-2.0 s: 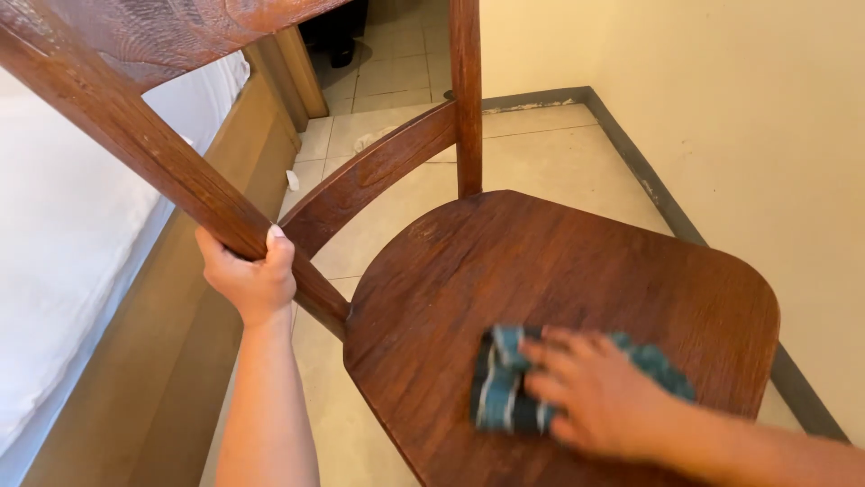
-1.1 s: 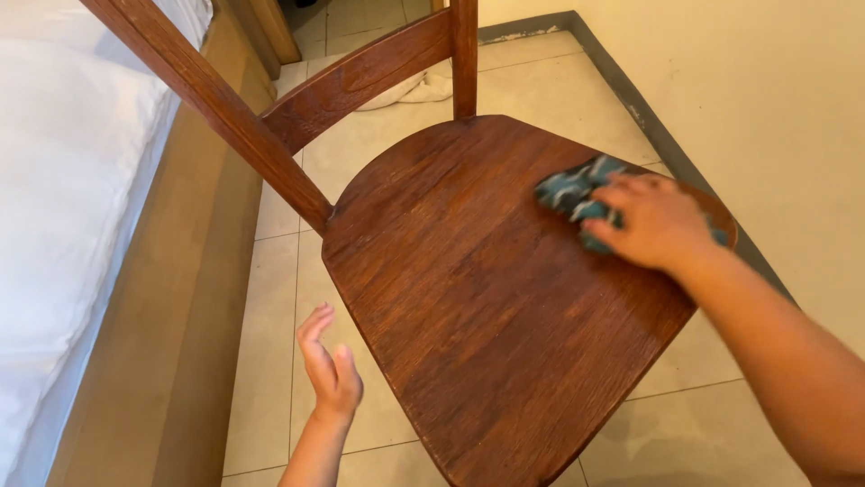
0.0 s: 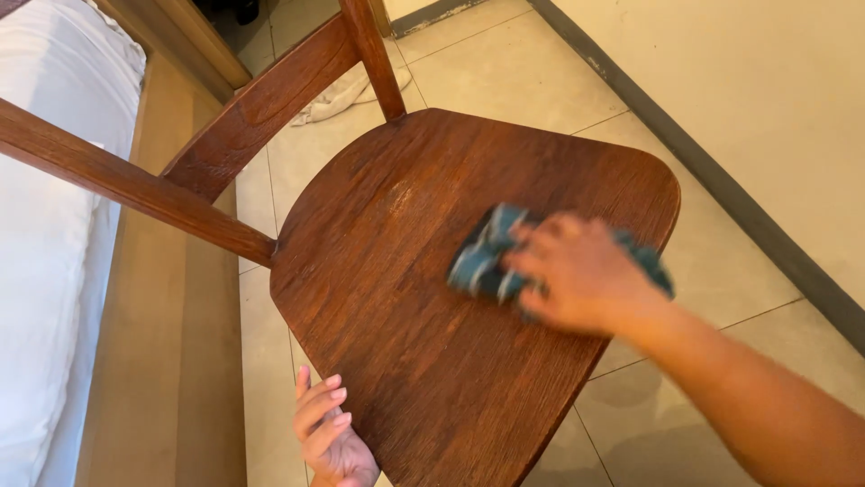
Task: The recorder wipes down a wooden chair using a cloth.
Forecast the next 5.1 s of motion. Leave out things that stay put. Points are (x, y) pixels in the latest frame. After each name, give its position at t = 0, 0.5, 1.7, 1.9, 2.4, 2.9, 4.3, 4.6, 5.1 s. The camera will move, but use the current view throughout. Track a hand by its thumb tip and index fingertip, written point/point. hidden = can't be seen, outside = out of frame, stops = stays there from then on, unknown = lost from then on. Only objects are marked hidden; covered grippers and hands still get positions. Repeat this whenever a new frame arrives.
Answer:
teal plaid cloth: (507, 257) (507, 392) (391, 298) (400, 299) (478, 348) (485, 391) (632, 145) (628, 111) (445, 82)
left hand: (340, 484)/(342, 416) (338, 453)/(347, 428) (19, 421)/(57, 382) (26, 414)/(66, 382) (114, 356)/(148, 337) (276, 337)/(283, 340) (502, 378)/(476, 305) (476, 362)/(457, 309) (458, 310)/(462, 289)
right hand: (528, 305)/(509, 269) (545, 399)/(527, 371) (370, 335)/(350, 308) (374, 335)/(354, 312) (430, 420)/(415, 394) outside/(424, 477) (645, 155)/(645, 134) (644, 131)/(639, 101) (449, 90)/(466, 77)

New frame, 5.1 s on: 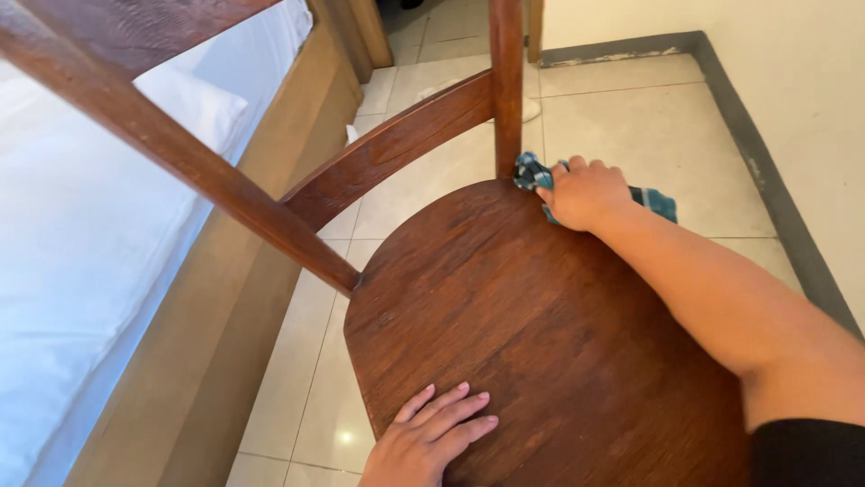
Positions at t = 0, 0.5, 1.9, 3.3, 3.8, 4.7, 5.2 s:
teal plaid cloth: (547, 183) (462, 248) (365, 468) (337, 443) (373, 390) (397, 350) (394, 378)
left hand: (477, 453)/(489, 423) outside/(478, 431) outside/(342, 443) (295, 472)/(303, 450) (281, 470)/(293, 465) outside/(350, 451) outside/(344, 451)
right hand: (549, 195)/(572, 183) (466, 263)/(466, 237) outside/(380, 461) (339, 481)/(345, 450) (377, 400)/(366, 385) (390, 386)/(388, 379) (392, 379)/(396, 381)

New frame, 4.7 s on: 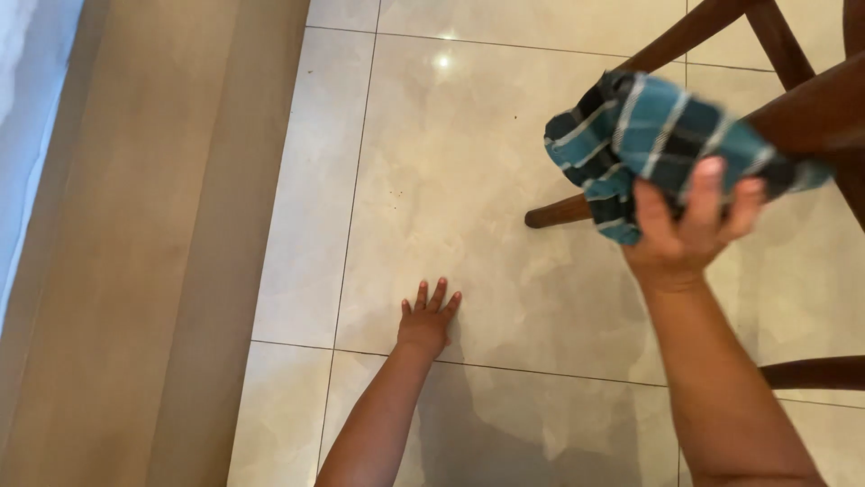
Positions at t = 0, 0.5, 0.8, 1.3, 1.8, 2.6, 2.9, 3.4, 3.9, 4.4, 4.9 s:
brown wooden chair: (818, 115) (818, 115) (818, 115) (818, 115) (818, 115) (818, 115) (818, 115) (818, 115) (818, 115) outside outside
teal plaid cloth: (655, 142) (681, 181) (547, 234) (534, 255) (764, 416) outside (796, 385) outside outside outside outside
left hand: (443, 340)/(460, 292) (433, 342)/(451, 292) (436, 342)/(454, 293) (435, 352)/(453, 305) (428, 345)/(443, 300) (672, 447)/(693, 435) (706, 465)/(729, 458) (706, 459)/(730, 457) (719, 480)/(750, 478) outside outside
right hand: (620, 203)/(631, 188) (657, 186)/(709, 183) (571, 253)/(567, 227) (570, 279)/(559, 250) (768, 432)/(778, 421) outside (769, 361)/(842, 389) outside outside outside outside

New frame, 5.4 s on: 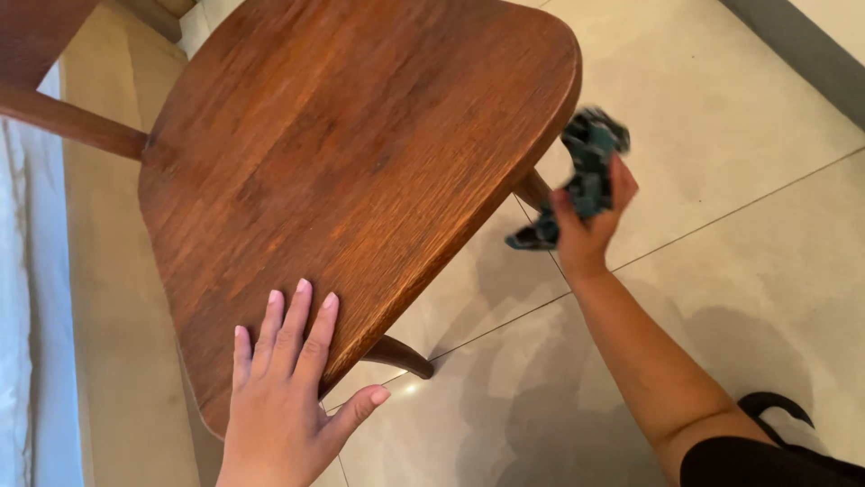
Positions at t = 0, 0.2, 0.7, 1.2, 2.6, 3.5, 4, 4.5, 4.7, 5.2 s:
brown wooden chair: (318, 162) (318, 162) (318, 162) (318, 162) (38, 292) (9, 333) stops
teal plaid cloth: (584, 169) (499, 202) (557, 172) (606, 206) (402, 233) (143, 191) (139, 287) (124, 332) outside (176, 97)
left hand: (386, 385)/(329, 294) (419, 338)/(380, 234) (383, 256)/(422, 199) (412, 264)/(434, 190) outside/(122, 414) (212, 274)/(115, 233) (321, 260)/(335, 262) (232, 255)/(241, 246) (195, 253)/(196, 248) (262, 126)/(264, 146)
right hand: (556, 192)/(606, 160) (485, 187)/(528, 142) (454, 213)/(523, 161) (577, 231)/(629, 202) (367, 264)/(349, 251) (167, 211)/(144, 180) (206, 291)/(158, 285) (147, 350)/(135, 354) (8, 302)/(15, 334) (152, 71)/(170, 118)

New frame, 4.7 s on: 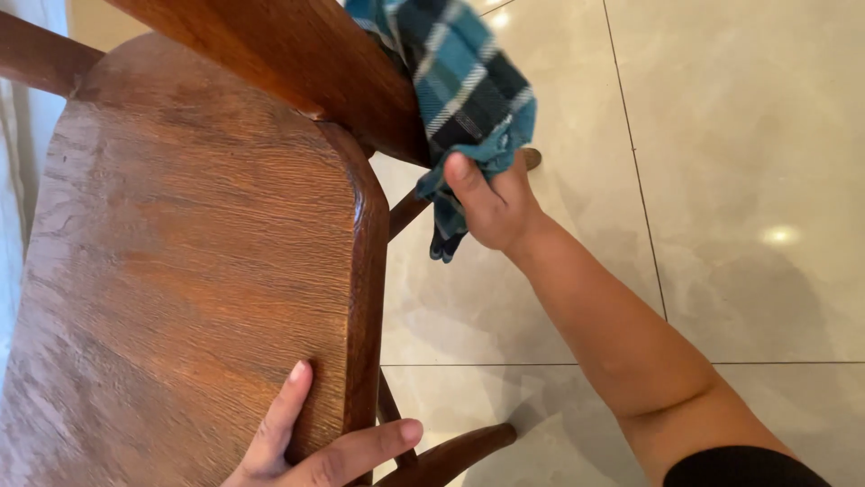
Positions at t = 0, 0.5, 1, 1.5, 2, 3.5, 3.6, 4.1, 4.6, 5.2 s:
brown wooden chair: (189, 250) (189, 250) (619, 358) (491, 451) (315, 250) hidden hidden hidden hidden hidden
teal plaid cloth: (466, 101) (681, 348) outside outside outside (402, 257) (318, 248) hidden hidden hidden
left hand: (362, 452)/(386, 427) outside outside (329, 363)/(348, 369) (329, 449)/(337, 485) (338, 196)/(363, 200) (396, 139)/(422, 151) unknown
right hand: (456, 167)/(447, 127) (711, 367)/(673, 306) outside/(790, 451) outside outside (356, 241)/(433, 310) (211, 216)/(335, 319) unknown

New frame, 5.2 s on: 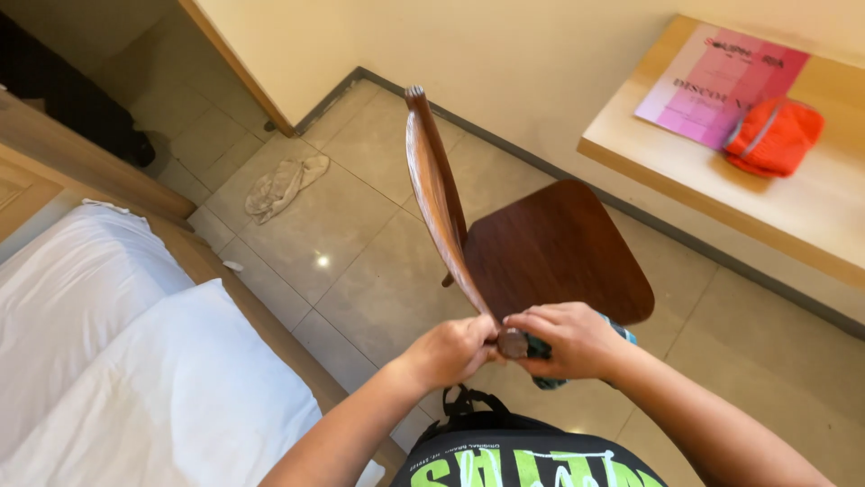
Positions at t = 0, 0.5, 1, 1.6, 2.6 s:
brown wooden chair: (520, 257) (580, 203) (560, 201) (577, 197) (596, 177)
teal plaid cloth: (561, 358) (673, 332) (649, 291) (700, 296) (740, 267)
left hand: (501, 357)/(492, 338) (684, 302)/(703, 240) (514, 34)/(514, 10) (510, 21)/(515, 49) (516, 23)/(510, 49)
right hand: (521, 363)/(506, 321) (679, 250)/(731, 250) (671, 239)/(738, 233) (759, 241)/(783, 240) (783, 223)/(753, 233)

